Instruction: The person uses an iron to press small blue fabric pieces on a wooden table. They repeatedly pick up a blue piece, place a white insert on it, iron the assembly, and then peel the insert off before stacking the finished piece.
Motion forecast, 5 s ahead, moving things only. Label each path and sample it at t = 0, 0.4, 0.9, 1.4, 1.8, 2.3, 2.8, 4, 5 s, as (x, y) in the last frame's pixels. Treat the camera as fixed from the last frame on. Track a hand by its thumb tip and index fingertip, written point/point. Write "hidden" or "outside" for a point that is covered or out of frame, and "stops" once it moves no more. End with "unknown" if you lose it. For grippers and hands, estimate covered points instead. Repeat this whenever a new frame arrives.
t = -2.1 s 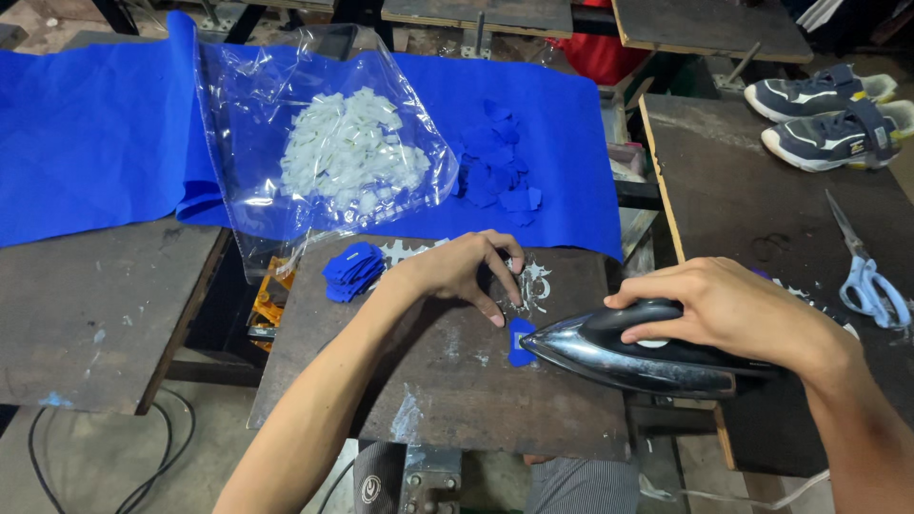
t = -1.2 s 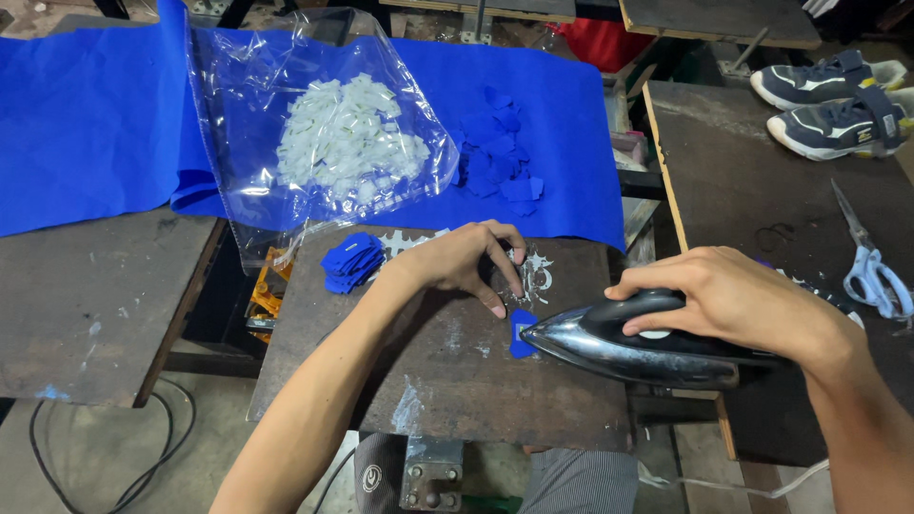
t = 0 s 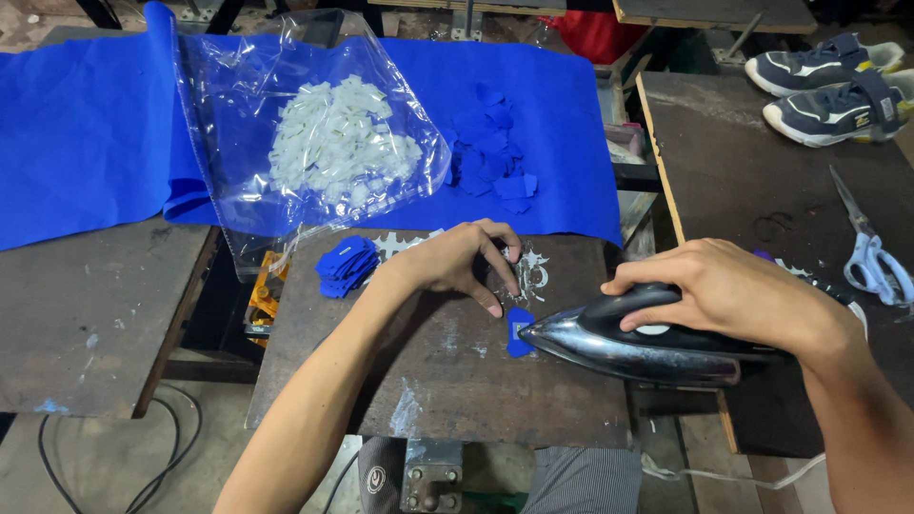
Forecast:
black and chrome clothes iron: (648, 337) (649, 339) (649, 338) (654, 340) (652, 339) (651, 338) (649, 336) (649, 340) (856, 232)
left hand: (499, 318)/(518, 292) (499, 319)/(519, 293) (500, 317)/(519, 292) (500, 317)/(520, 292) (500, 318)/(520, 293) (500, 317)/(520, 293) (501, 318)/(520, 295) (500, 318)/(519, 293) (530, 306)/(539, 303)
right hand: (625, 329)/(608, 291) (623, 329)/(608, 292) (622, 334)/(612, 300) (626, 333)/(616, 303) (625, 332)/(617, 302) (625, 327)/(616, 295) (623, 330)/(614, 301) (623, 334)/(615, 302) (901, 245)/outside

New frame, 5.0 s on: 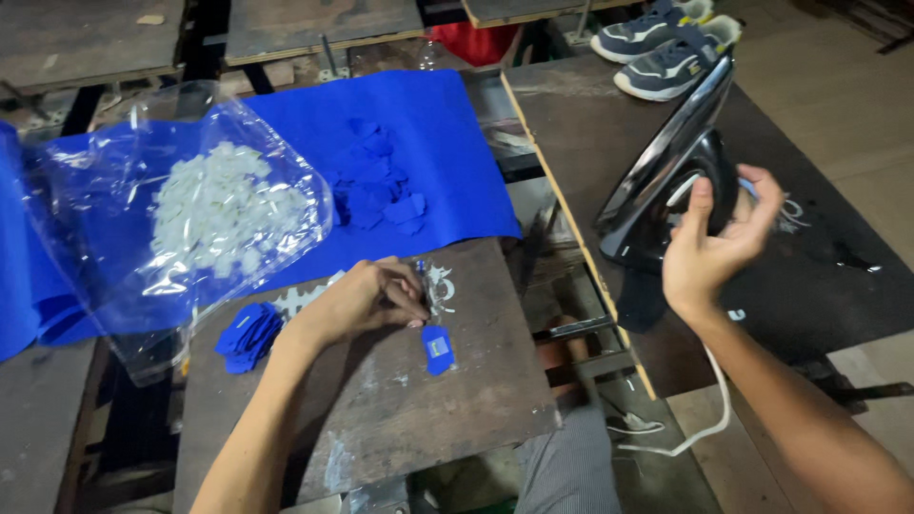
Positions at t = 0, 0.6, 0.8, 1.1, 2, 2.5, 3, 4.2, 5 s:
black and chrome clothes iron: (674, 178) (676, 210) (666, 210) (627, 231) stops
small blue fabric piece: (437, 348) (437, 348) (437, 348) (437, 348) (440, 340) (436, 319) (439, 303) stops
small translucent white insert: (438, 347) (438, 347) (438, 347) (438, 347) (442, 337) (439, 316) (441, 304) (444, 309) (433, 306)
left hand: (425, 324)/(434, 318) (425, 326)/(428, 322) (427, 324)/(425, 326) (423, 331)/(426, 324) (412, 329)/(419, 321) (423, 303)/(436, 277) (426, 319)/(438, 260) (426, 321)/(437, 296) (420, 325)/(422, 314)
right hand: (708, 181)/(735, 176) (708, 223)/(737, 217) (701, 233)/(741, 212) (760, 231)/(790, 234) (431, 320)/(426, 324) (448, 309)/(437, 304) (447, 304)/(447, 287) (448, 302)/(437, 304) (448, 302)/(434, 301)

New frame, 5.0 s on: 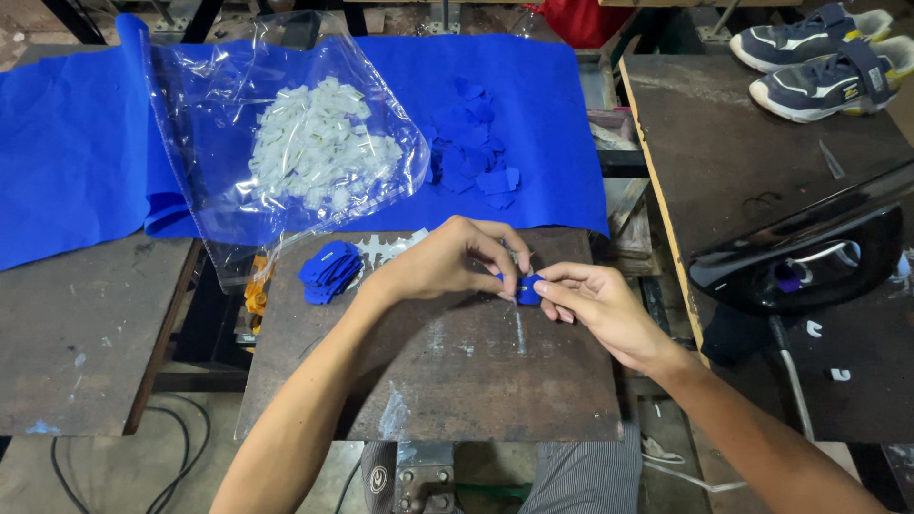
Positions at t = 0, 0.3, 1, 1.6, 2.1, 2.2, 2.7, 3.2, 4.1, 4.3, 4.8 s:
small blue fabric piece: (524, 290) (522, 288) (525, 291) (522, 294) (520, 297) (519, 300) (314, 249) (330, 263) stops
small translucent white insert: (516, 287) (502, 281) (442, 255) hidden hidden hidden hidden hidden hidden hidden hidden
left hand: (513, 304)/(520, 293) (499, 293)/(503, 282) (435, 256)/(440, 249) (516, 300)/(517, 299) (522, 303)/(526, 291) (518, 297)/(525, 286) (311, 245)/(311, 240) (319, 267)/(322, 241) (387, 203)/(390, 191) (442, 200)/(446, 192) (481, 201)/(489, 197)
right hand: (540, 287)/(524, 283) (543, 287)/(532, 279) (540, 295)/(536, 278) (535, 303)/(530, 286) (537, 309)/(532, 289) (534, 310)/(530, 289) (536, 294)/(523, 283) (538, 293)/(524, 282) stops

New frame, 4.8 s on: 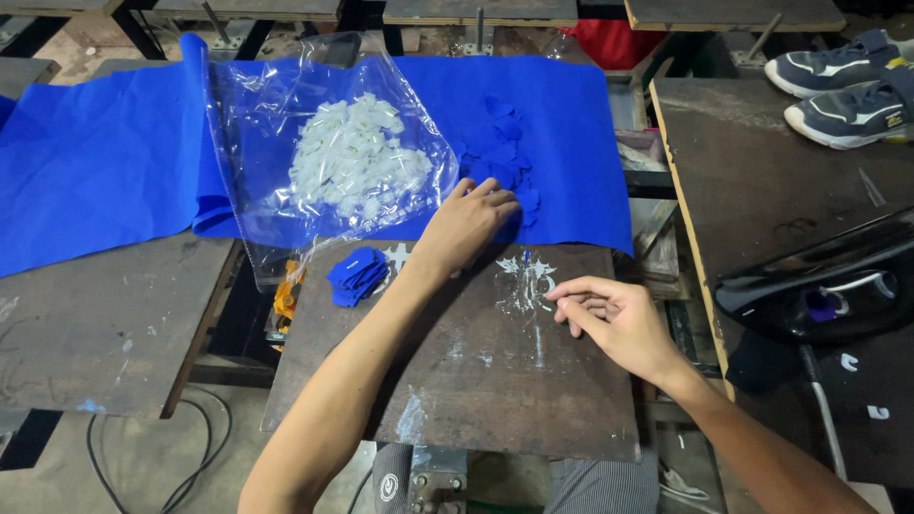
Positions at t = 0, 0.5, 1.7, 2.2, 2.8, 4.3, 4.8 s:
left hand: (506, 215)/(515, 212) (505, 222)/(508, 220) (528, 320)/(558, 274) (528, 329)/(558, 285) (504, 338)/(543, 283) (385, 196)/(389, 169) (399, 193)/(403, 185)
right hand: (563, 304)/(551, 294) (563, 304)/(550, 294) (546, 337)/(552, 307) (529, 347)/(520, 342) (526, 364)/(519, 349) (528, 348)/(519, 346) (529, 346)/(520, 346)

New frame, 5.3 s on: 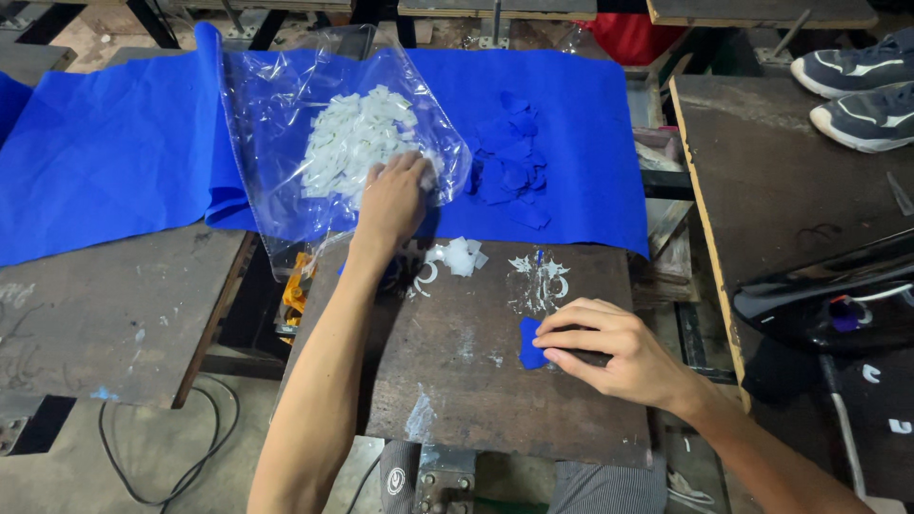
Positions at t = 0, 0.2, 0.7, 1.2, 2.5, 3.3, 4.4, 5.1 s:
left hand: (414, 192)/(430, 167) (405, 188)/(430, 149) (398, 204)/(422, 168) (393, 200)/(414, 180) (397, 203)/(402, 181) (418, 185)/(415, 183) (536, 290)/(552, 282) (544, 312)/(554, 311)
right hand: (546, 350)/(535, 347) (546, 351)/(536, 346) (545, 352)/(536, 349) (545, 351)/(535, 351) (544, 350)/(538, 352) (546, 350)/(538, 352) (571, 308)/(570, 281) (571, 303)/(570, 295)

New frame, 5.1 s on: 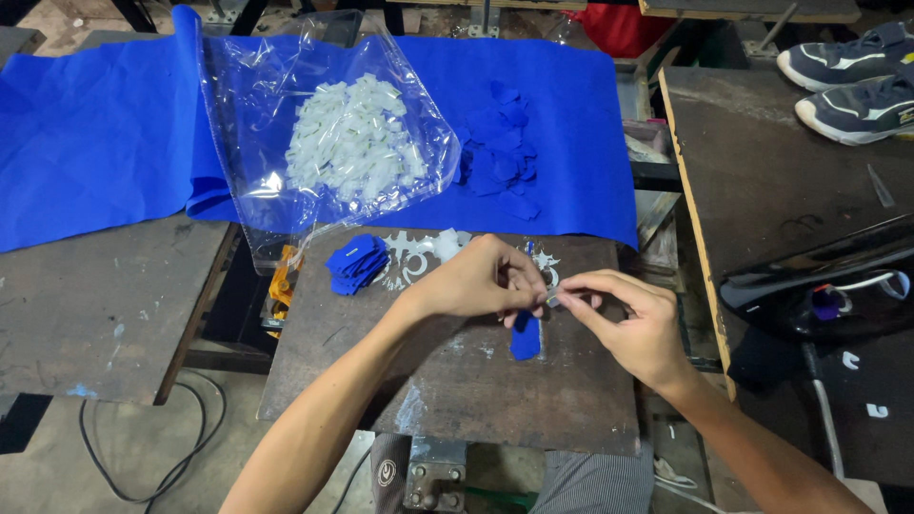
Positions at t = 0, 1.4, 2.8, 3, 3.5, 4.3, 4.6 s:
black and chrome clothes iron: (828, 284) (828, 284) (828, 284) (828, 284) (828, 284) (828, 284) (879, 247)
small translucent white insert: (551, 297) (523, 334) (525, 333) (525, 333) (525, 333) (501, 338) (501, 338)
left hand: (534, 303)/(545, 302) (512, 317)/(520, 301) (511, 318)/(517, 300) (510, 318)/(518, 300) (511, 319)/(518, 300) (480, 324)/(476, 311) (498, 322)/(495, 309)
right hand: (561, 294)/(560, 286) (525, 342)/(521, 334) (524, 343)/(518, 326) (523, 344)/(517, 324) (525, 344)/(517, 322) (907, 257)/outside (889, 264)/(896, 258)

